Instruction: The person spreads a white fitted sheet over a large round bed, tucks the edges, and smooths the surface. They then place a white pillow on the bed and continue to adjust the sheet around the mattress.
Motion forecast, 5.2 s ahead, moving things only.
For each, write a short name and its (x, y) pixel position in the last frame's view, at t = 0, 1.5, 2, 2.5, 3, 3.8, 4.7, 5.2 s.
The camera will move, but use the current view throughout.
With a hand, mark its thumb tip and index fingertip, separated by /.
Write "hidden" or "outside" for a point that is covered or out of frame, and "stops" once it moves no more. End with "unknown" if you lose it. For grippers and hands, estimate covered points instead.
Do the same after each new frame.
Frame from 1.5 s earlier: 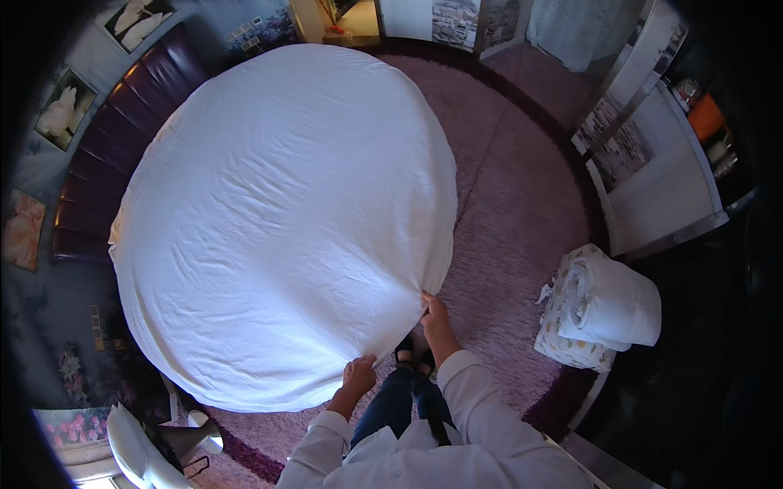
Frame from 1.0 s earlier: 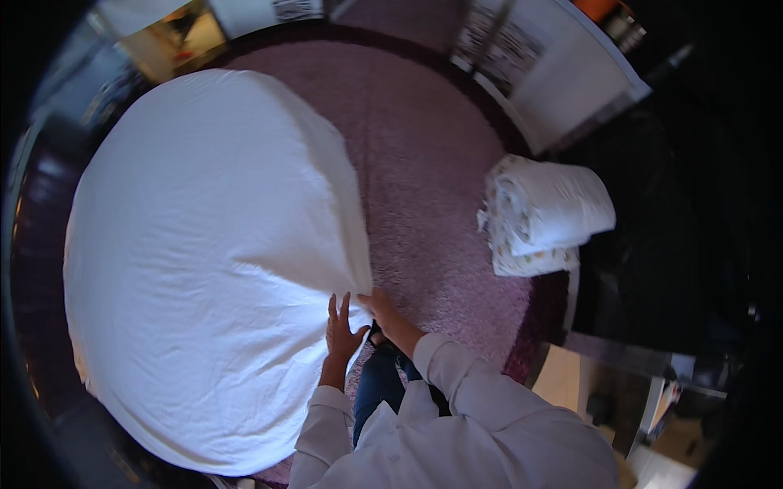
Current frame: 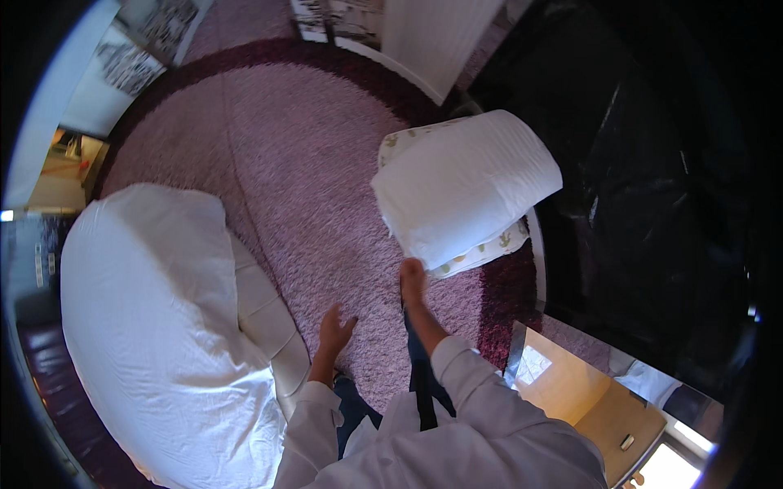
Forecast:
white duvet: (467, 189) (459, 214) (349, 258) (156, 360) (184, 373) (181, 382) (186, 368) (161, 402)
left hand: (356, 320)/(338, 303) (402, 242)/(386, 235) (314, 338)/(305, 338) (148, 420)/(145, 415) (228, 418)/(214, 431) (247, 412)/(230, 436) (218, 413)/(205, 420) (188, 426)/(190, 433)
right hand: (408, 262)/(405, 262) (506, 214)/(497, 212) (419, 194)/(408, 193) (214, 270)/(211, 268) (225, 322)/(230, 319) (237, 336)/(235, 335) (228, 317)/(224, 308) (133, 345)/(134, 330)

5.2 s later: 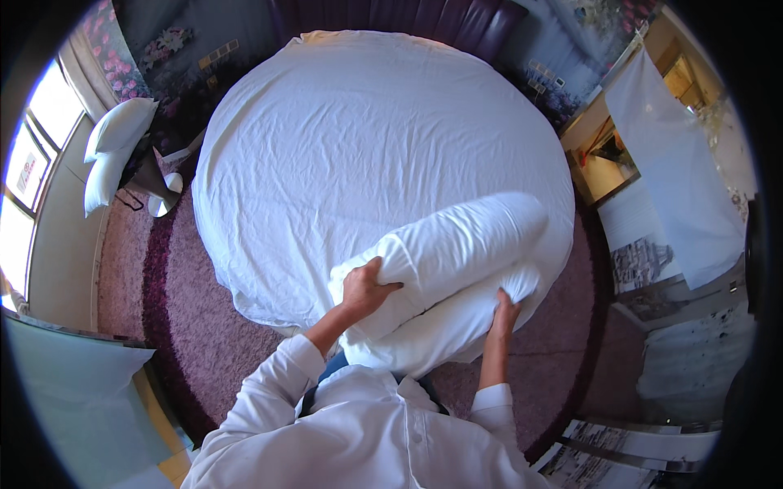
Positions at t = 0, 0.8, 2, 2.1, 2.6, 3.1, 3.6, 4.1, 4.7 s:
white duvet: (438, 279) (428, 215) (399, 231) (399, 231) (411, 236) (407, 236) (423, 224) (468, 230) (453, 229)
left hand: (394, 286)/(380, 271) (312, 229)/(308, 236) (345, 266)/(351, 272) (345, 266)/(351, 271) (341, 266)/(334, 277) (299, 263)/(295, 271) (319, 252)/(320, 248) (410, 258)/(402, 254) (392, 268)/(381, 274)
right hand: (500, 288)/(505, 287) (550, 179)/(552, 179) (512, 282)/(508, 280) (529, 285)/(525, 282) (508, 317)/(504, 321) (513, 292)/(505, 301) (552, 244)/(545, 241) (582, 273)/(580, 271) (490, 256)/(477, 257)

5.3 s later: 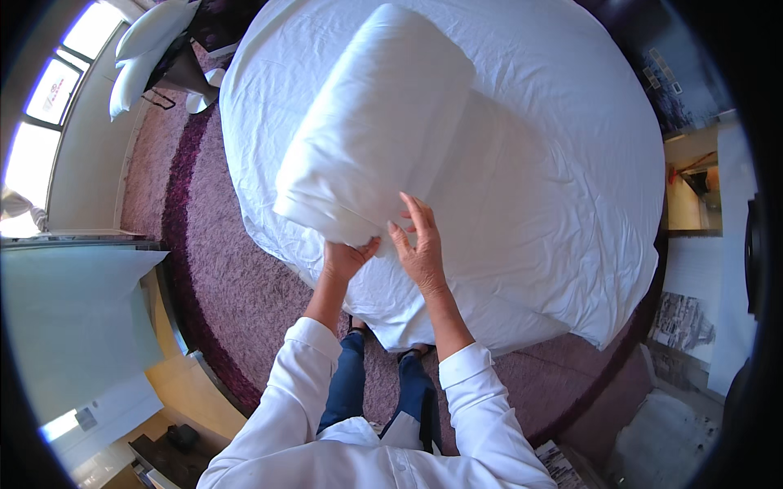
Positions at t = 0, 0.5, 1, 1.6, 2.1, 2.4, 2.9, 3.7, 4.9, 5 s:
white duvet: (440, 165) (419, 171) (385, 164) (446, 178) (478, 203) (495, 214) (539, 239) (559, 247) (633, 266) (636, 271)
left hand: (341, 218)/(363, 216) (290, 197)/(302, 195) (191, 172)/(197, 169) (343, 226)/(333, 231) (356, 201)/(362, 208) (402, 221)/(410, 233) (509, 255)/(508, 260) (566, 295)/(563, 296) (614, 304)/(613, 302) (613, 300)/(613, 297)
right hand: (399, 228)/(413, 196) (436, 261)/(448, 251) (445, 268)/(455, 262) (461, 267)/(459, 274) (488, 262)/(486, 268) (479, 276)/(471, 282) (502, 352)/(499, 352) (572, 346)/(561, 340) (632, 325)/(629, 322) (637, 327)/(645, 315)

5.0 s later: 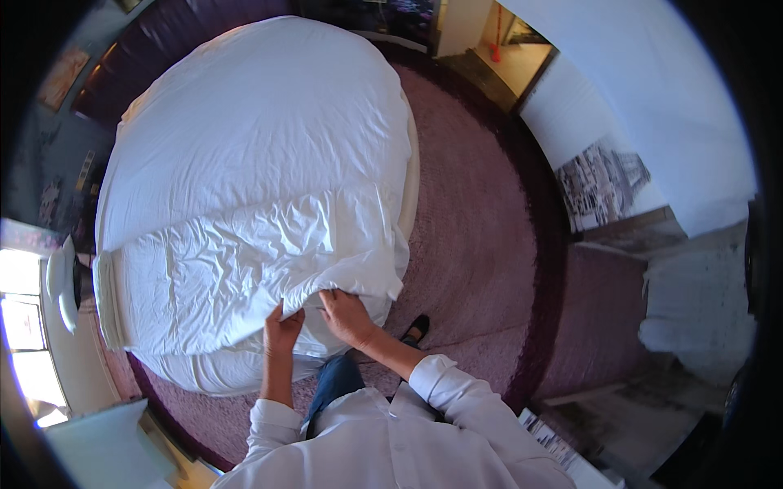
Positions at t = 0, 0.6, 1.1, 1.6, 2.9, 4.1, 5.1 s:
white duvet: (251, 269) (260, 255) (224, 221) (221, 221) (283, 213) (288, 194) (286, 188)
left hand: (279, 302)/(288, 295) (264, 294)/(269, 289) (258, 254)/(261, 250) (278, 239)/(275, 241) (396, 233)/(400, 235) (372, 192)/(366, 191) (408, 192)/(409, 196)
right hand: (323, 311)/(319, 291) (367, 265)/(345, 227) (349, 232)/(348, 217) (355, 219)/(355, 213) (306, 55)/(306, 65) (369, 73)/(367, 69) (372, 63)/(374, 66)

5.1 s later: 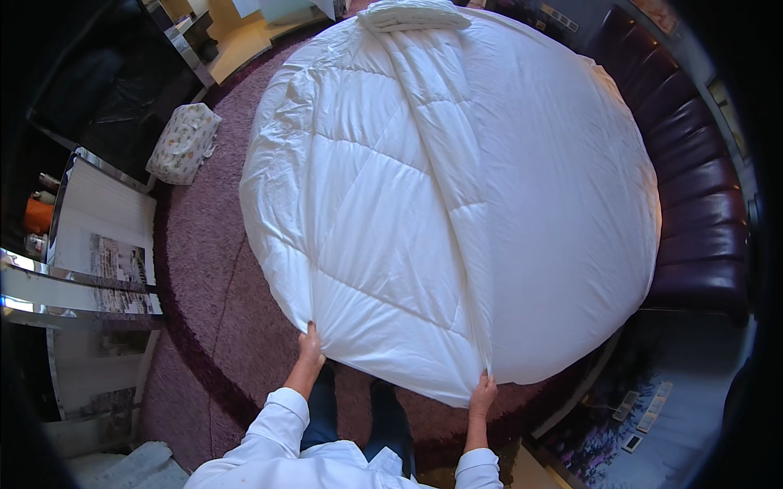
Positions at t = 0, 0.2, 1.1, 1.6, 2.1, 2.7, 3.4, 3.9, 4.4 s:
white duvet: (373, 208) (377, 202) (371, 249) (414, 282) (382, 269) (379, 225) (396, 202) (411, 199) (388, 195)
left hand: (311, 320)/(316, 321) (320, 321)/(320, 323) (344, 311)/(342, 310) (324, 289)/(321, 285) (328, 333)/(323, 326) (409, 297)/(402, 299) (493, 234)/(487, 225) (506, 255)/(503, 240) (479, 262)/(477, 250)
right hand: (485, 371)/(485, 371) (479, 366)/(480, 367) (489, 378)/(485, 371) (541, 332)/(527, 329) (483, 382)/(480, 384) (466, 381)/(471, 386) (467, 369)/(471, 371) (528, 259)/(525, 258) (494, 236)/(471, 235)

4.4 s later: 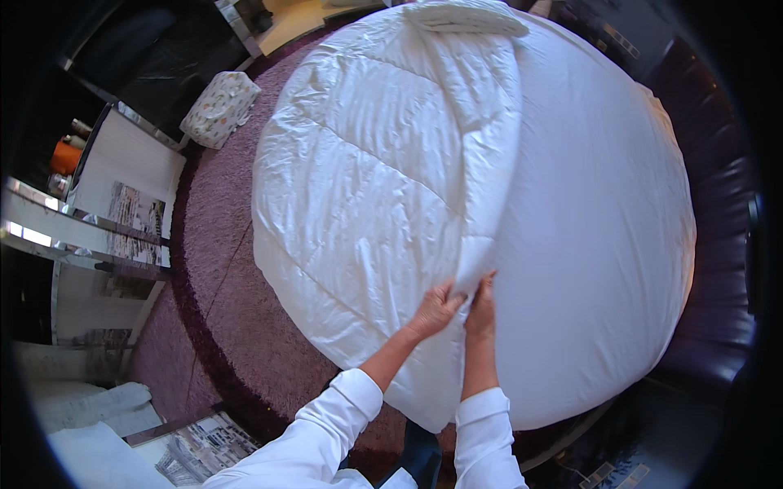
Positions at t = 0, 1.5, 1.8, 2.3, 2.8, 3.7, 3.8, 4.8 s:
white duvet: (385, 202) (389, 178) (378, 160) (346, 132) (358, 135) (326, 92) (328, 93) (391, 99)
left hand: (468, 299)/(471, 285) (332, 329)/(352, 310) (327, 326)/(347, 310) (278, 189)/(273, 169) (280, 176)/(289, 170) (229, 204)/(242, 198) (226, 205)/(239, 200) (260, 117)/(269, 117)
right hand: (494, 274)/(472, 265) (363, 340)/(364, 321) (339, 284)/(354, 269) (287, 204)/(301, 183) (292, 201)/(304, 186) (276, 147)/(292, 138) (280, 148)/(297, 139) (316, 128)/(322, 131)

